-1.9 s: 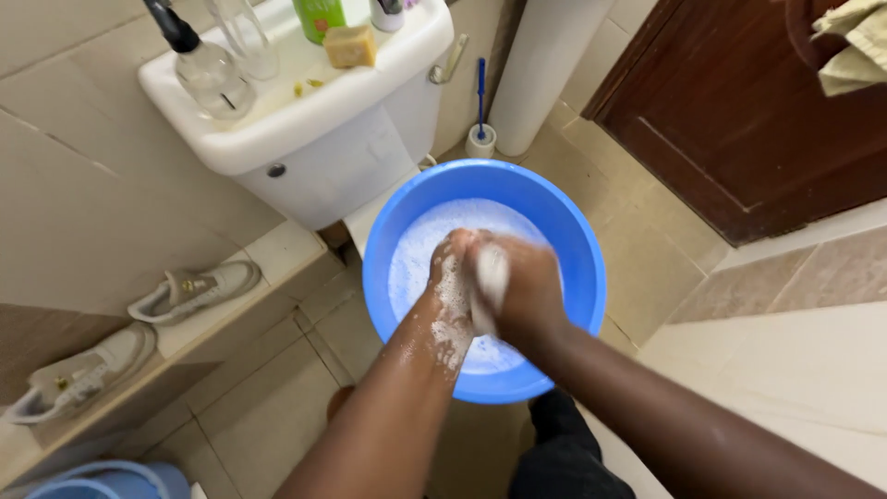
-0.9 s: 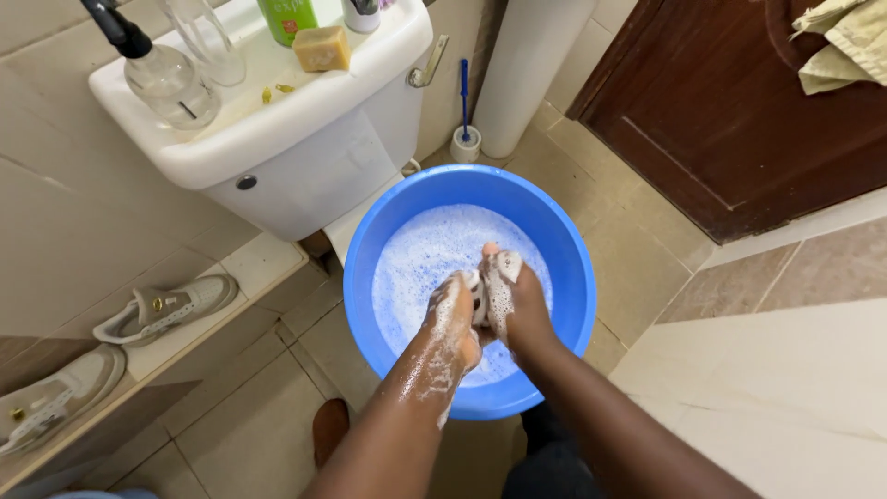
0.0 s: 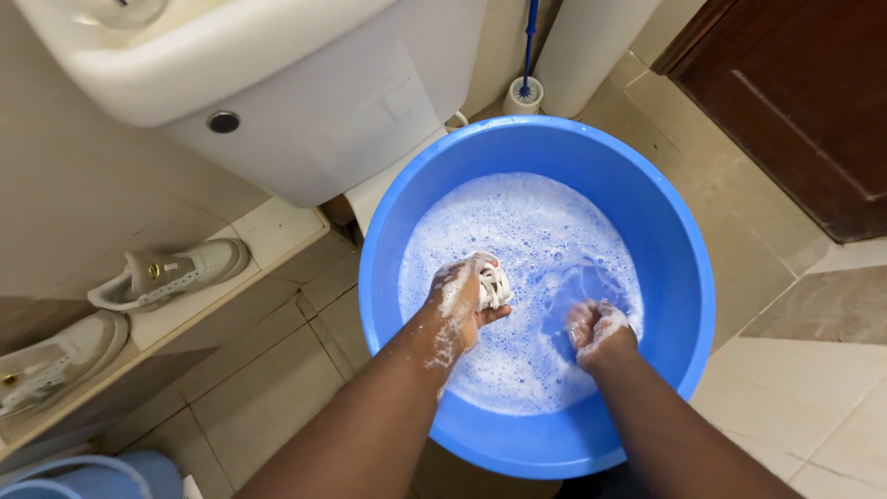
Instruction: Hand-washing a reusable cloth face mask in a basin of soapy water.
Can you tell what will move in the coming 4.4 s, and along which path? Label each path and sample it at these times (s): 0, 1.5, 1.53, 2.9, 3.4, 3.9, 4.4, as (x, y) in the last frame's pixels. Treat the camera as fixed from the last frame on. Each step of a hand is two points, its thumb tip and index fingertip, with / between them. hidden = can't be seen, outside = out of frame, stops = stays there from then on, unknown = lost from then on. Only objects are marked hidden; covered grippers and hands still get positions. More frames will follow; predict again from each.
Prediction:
bunch of white laces: (492, 286) (524, 259) (524, 259) (514, 279) (517, 304) hidden hidden
left hand: (480, 253)/(493, 264) (499, 207)/(490, 226) (500, 205)/(493, 223) (505, 253)/(515, 264) (514, 218)/(532, 253) (454, 259)/(491, 261) (476, 241)/(513, 239)
right hand: (604, 303)/(587, 301) (567, 220)/(558, 239) (575, 224)/(568, 241) (508, 236)/(505, 256) (507, 273)/(491, 301) (441, 285)/(449, 289) (524, 199)/(525, 199)

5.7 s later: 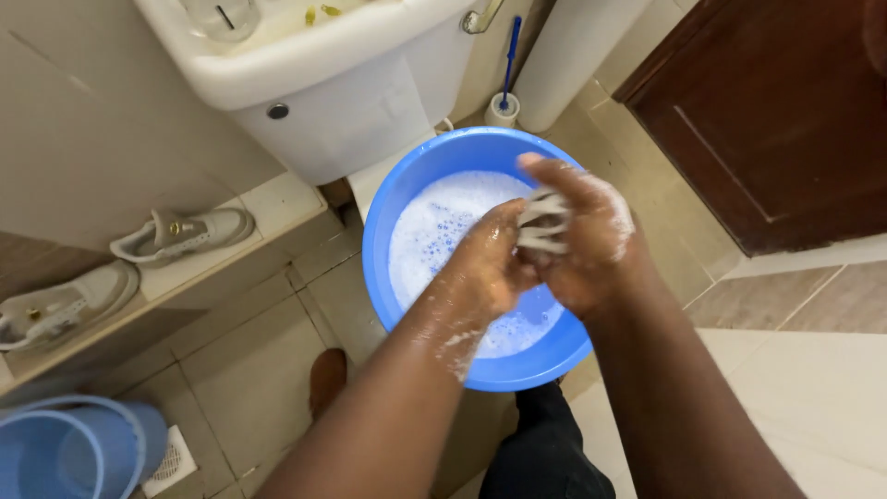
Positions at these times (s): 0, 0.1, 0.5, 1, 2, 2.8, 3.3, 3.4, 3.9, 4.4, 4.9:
bunch of white laces: (541, 225) (510, 250) (564, 230) (589, 238) hidden (550, 236) (599, 260) (579, 258) hidden hidden hidden
left hand: (527, 201)/(537, 209) (538, 191)/(556, 206) (541, 187)/(567, 197) (564, 175)/(593, 205) (548, 166)/(573, 185) (537, 219)/(545, 214) (593, 226)/(586, 235) (577, 220)/(569, 233) (541, 189)/(557, 210) (544, 200)/(559, 204) (570, 189)/(569, 226)
right hand: (542, 163)/(532, 177) (489, 196)/(511, 225) (576, 179)/(547, 171) (670, 168)/(628, 126) (456, 242)/(484, 250) (533, 226)/(526, 216) (585, 197)/(547, 170) (574, 186)/(526, 187) (563, 170)/(553, 206) (582, 164)/(557, 217) (573, 165)/(530, 191)

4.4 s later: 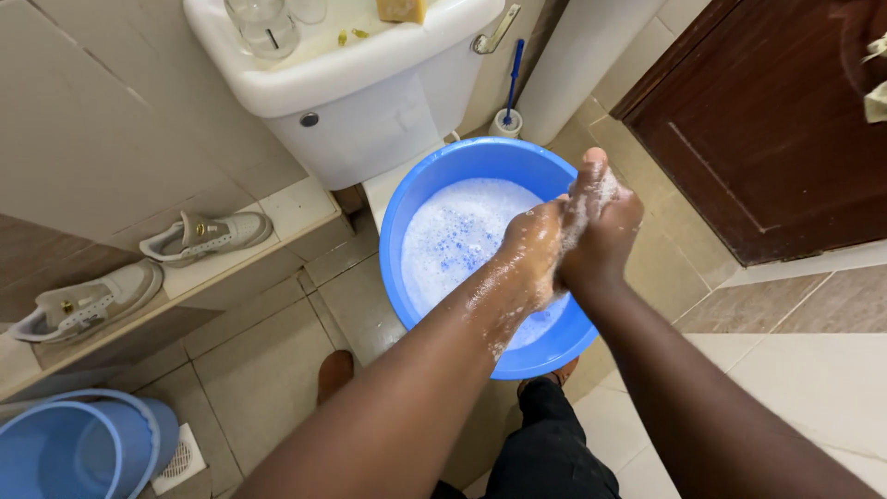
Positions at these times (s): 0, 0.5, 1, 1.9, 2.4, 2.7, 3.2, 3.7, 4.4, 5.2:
bunch of white laces: hidden hidden (572, 266) hidden hidden (537, 259) (543, 249) (561, 200) (579, 166) hidden
left hand: (544, 206)/(557, 210) (566, 196)/(565, 228) (557, 201)/(549, 256) (552, 225)/(570, 245) (547, 225)/(561, 245) (526, 219)/(549, 230) (530, 180)/(537, 206) (573, 195)/(552, 198) (569, 101)/(578, 126) (586, 86)/(611, 104)
right hand: (573, 174)/(553, 219) (566, 174)/(530, 197) (571, 189)/(574, 235) (568, 194)/(562, 239) (558, 210)/(543, 216) (543, 218)/(557, 198) (563, 178)/(557, 223) (570, 182)/(558, 208) (580, 155)/(586, 129) (637, 78)/(602, 118)

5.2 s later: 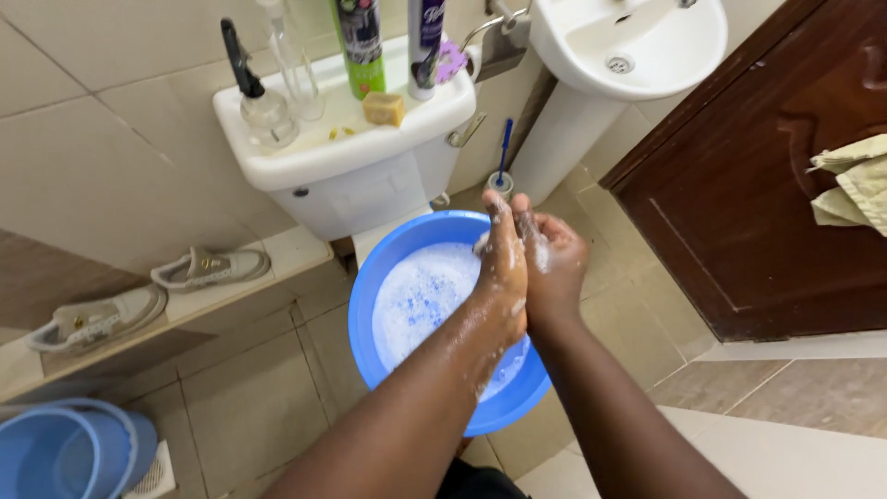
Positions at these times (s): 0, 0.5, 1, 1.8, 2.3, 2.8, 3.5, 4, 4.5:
bunch of white laces: hidden hidden hidden (470, 289) (474, 309) (485, 308) (474, 319) (472, 305) (473, 279)
left hand: (494, 197)/(528, 204) (492, 223)/(517, 241) (506, 217)/(523, 237) (476, 257)/(481, 274) (480, 287)/(480, 294) (484, 277)/(491, 304) (471, 302)/(467, 318) (482, 270)/(493, 289) (478, 245)/(486, 267)
right hand: (516, 204)/(499, 223) (496, 219)/(486, 254) (519, 202)/(498, 229) (502, 298)/(491, 296) (520, 323)/(507, 318) (480, 310)/(485, 299) (471, 330)/(474, 331) (478, 284)/(468, 287) (485, 270)/(482, 271)

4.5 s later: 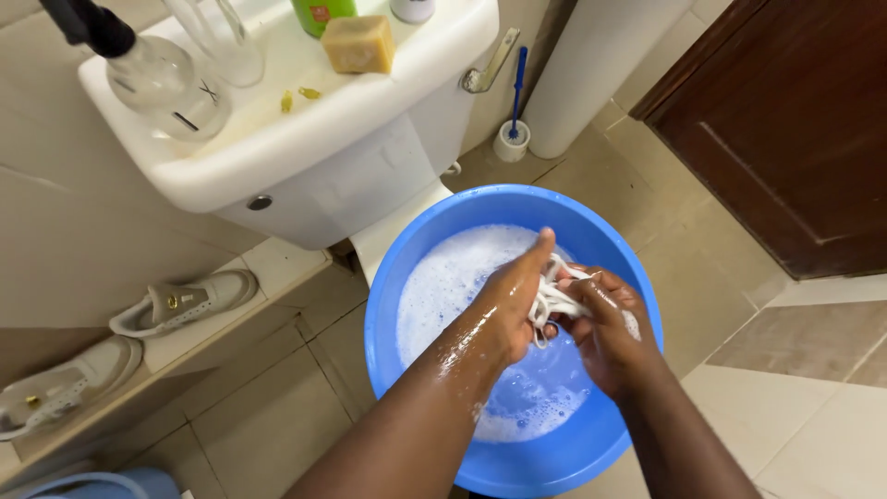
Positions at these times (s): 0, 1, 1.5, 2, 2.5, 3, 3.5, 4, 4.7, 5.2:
bunch of white laces: (553, 297) (614, 283) (671, 270) (697, 240) (735, 226) (779, 210) (833, 190) outside outside outside
left hand: (552, 237)/(572, 271) (650, 188)/(562, 199) (626, 230)/(672, 256) (587, 189)/(664, 210) (587, 152)/(659, 202) (677, 138)/(717, 221) (849, 147)/(774, 114) outside outside unknown
right hand: (572, 278)/(563, 279) (673, 244)/(618, 202) (697, 239)/(670, 230) (663, 258)/(731, 206) (707, 163)/(631, 191) (870, 65)/outside outside/(825, 87) outside outside outside

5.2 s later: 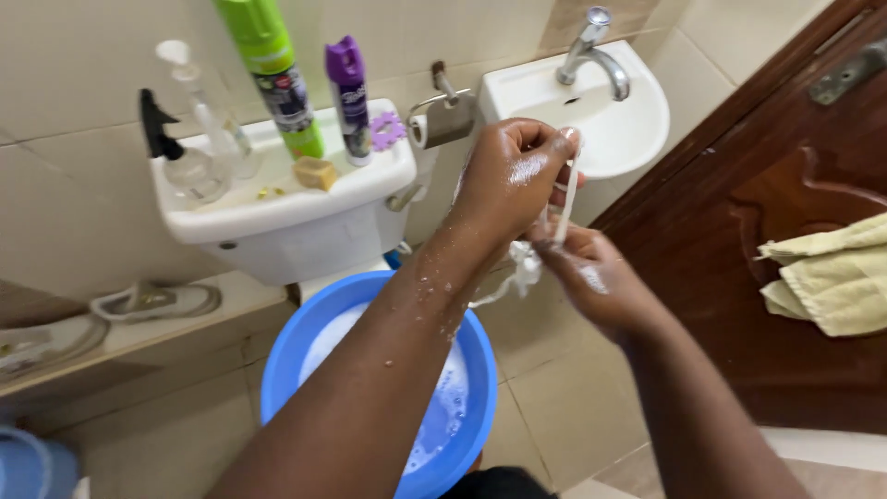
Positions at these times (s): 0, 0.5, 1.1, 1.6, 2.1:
bunch of white laces: (529, 258) (592, 178) (683, 165) (703, 148) (683, 94)
left hand: (579, 130)/(577, 158) (496, 76)/(514, 94) (595, 132)/(571, 133) (702, 101)/(690, 129) (675, 83)/(671, 106)
right hand: (534, 241)/(515, 242) (625, 189)/(612, 206) (755, 140)/(738, 152) (739, 93)/(715, 98) (714, 42)/(687, 53)

